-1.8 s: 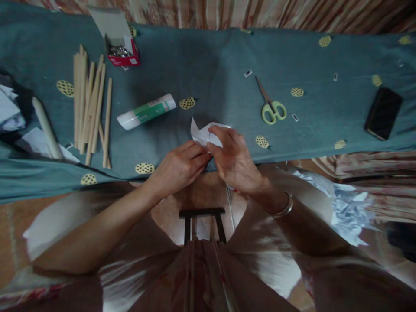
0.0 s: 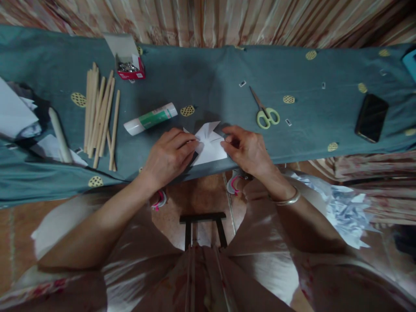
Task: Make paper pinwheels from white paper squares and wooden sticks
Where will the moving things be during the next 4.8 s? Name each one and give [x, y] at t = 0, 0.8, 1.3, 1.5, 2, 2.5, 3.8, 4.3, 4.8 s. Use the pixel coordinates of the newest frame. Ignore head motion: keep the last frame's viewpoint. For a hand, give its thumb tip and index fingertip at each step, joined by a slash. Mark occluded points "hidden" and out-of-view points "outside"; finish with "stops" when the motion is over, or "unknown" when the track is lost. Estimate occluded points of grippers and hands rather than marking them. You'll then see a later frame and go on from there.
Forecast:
left hand: [196, 151]/[199, 148] [205, 162]/[206, 160] [205, 164]/[204, 162] [206, 165]/[204, 164] [206, 166]/[213, 160] [208, 168]/[211, 165] stops
right hand: [223, 143]/[219, 134] [229, 148]/[222, 145] [221, 158]/[218, 156] [218, 156]/[216, 156] [215, 154]/[214, 151] [216, 155]/[216, 153] [216, 158]/[211, 158] [215, 157]/[206, 154] [216, 158]/[203, 151]

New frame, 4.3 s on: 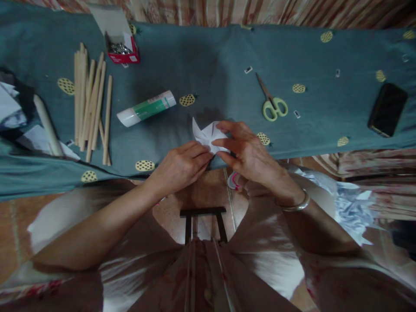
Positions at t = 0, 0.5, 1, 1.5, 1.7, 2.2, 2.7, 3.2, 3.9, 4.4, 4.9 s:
white paper pinwheel: [209, 139] [209, 138] [208, 137] [210, 136] [209, 137] [210, 137] [209, 138] [205, 125] [192, 121] [194, 124] [192, 117]
left hand: [209, 162]/[212, 159] [209, 162]/[212, 159] [208, 162]/[212, 159] [209, 161]/[212, 159] [209, 162]/[211, 158] [208, 161]/[212, 157] [205, 160]/[209, 157] [188, 130]/[180, 105] [197, 126]/[190, 125] [200, 128]/[193, 128] [198, 125]/[191, 123]
right hand: [217, 151]/[207, 148] [217, 152]/[204, 145] [221, 152]/[207, 147] [219, 151]/[205, 149] [221, 150]/[206, 150] [226, 145]/[213, 132] [220, 141]/[215, 120] [216, 126]/[218, 104] [199, 131]/[202, 100] [196, 129]/[202, 103] [194, 120]/[211, 88]

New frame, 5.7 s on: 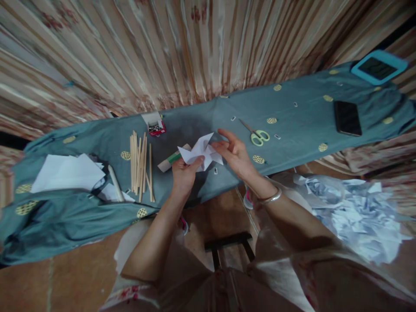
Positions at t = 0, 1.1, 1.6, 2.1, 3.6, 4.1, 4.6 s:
white paper pinwheel: [203, 153] [175, 149] [147, 147] [145, 150] [151, 149] [151, 148] [147, 149]
left hand: [205, 157]/[201, 156] [178, 151]/[176, 151] [151, 149]/[148, 147] [147, 151]/[146, 150] [154, 151]/[154, 151] [154, 150]/[154, 150] [150, 150]/[150, 150]
right hand: [210, 144]/[213, 131] [188, 134]/[189, 132] [168, 123]/[164, 125] [155, 129]/[160, 130] unknown

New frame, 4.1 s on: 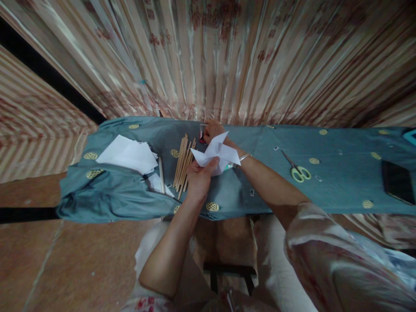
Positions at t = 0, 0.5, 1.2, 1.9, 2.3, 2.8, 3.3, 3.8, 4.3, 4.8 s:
white paper pinwheel: [216, 154] [213, 154] [234, 155] [250, 160] stops
metal thumbtack: hidden hidden [258, 155] [253, 163] stops
left hand: [222, 157]/[216, 156] [219, 156]/[213, 155] [239, 158]/[232, 157] [255, 162]/[249, 160] [253, 164]/[248, 162] stops

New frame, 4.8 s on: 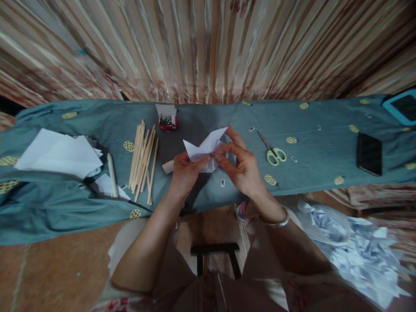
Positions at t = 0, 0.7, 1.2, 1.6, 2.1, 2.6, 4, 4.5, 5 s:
white paper pinwheel: [209, 152] [208, 153] [210, 153] [208, 150] [215, 157] stops
left hand: [213, 157]/[209, 155] [216, 156]/[208, 156] [215, 155]/[209, 155] [211, 153]/[206, 153] [219, 160]/[211, 163] [217, 160]/[214, 162] [216, 158]/[210, 161] [217, 158]/[211, 160] [216, 160]/[213, 158]
right hand: [216, 157]/[215, 158] [215, 156]/[215, 157] [215, 154]/[217, 154] [224, 148]/[224, 138] [218, 160]/[218, 157] stops

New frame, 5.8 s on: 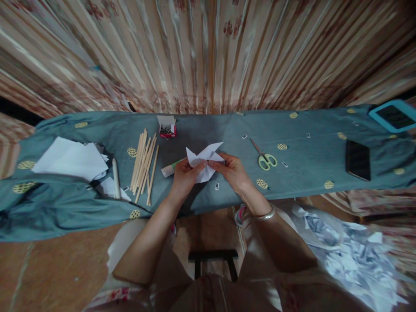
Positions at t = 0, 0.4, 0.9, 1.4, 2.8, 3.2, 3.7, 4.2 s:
white paper pinwheel: [205, 162] [214, 158] [215, 159] [216, 160] [221, 186] [221, 183] [223, 184] [224, 185]
metal thumbtack: [206, 161] [215, 157] [216, 159] [218, 159] hidden hidden hidden hidden
wooden stick: [153, 174] [153, 174] [150, 175] [154, 168] [211, 182] [215, 187] stops
left hand: [208, 162]/[205, 162] [179, 153]/[182, 154] [156, 162]/[157, 159] [157, 159]/[158, 155] [216, 178]/[216, 178] [220, 181]/[220, 188] [222, 182]/[218, 186] [224, 184]/[218, 189]
right hand: [207, 162]/[208, 161] [215, 159]/[215, 158] [217, 160]/[216, 156] [218, 162]/[217, 159] [234, 188]/[225, 183] [235, 181]/[232, 176] [238, 184]/[234, 176] [240, 186]/[236, 177]

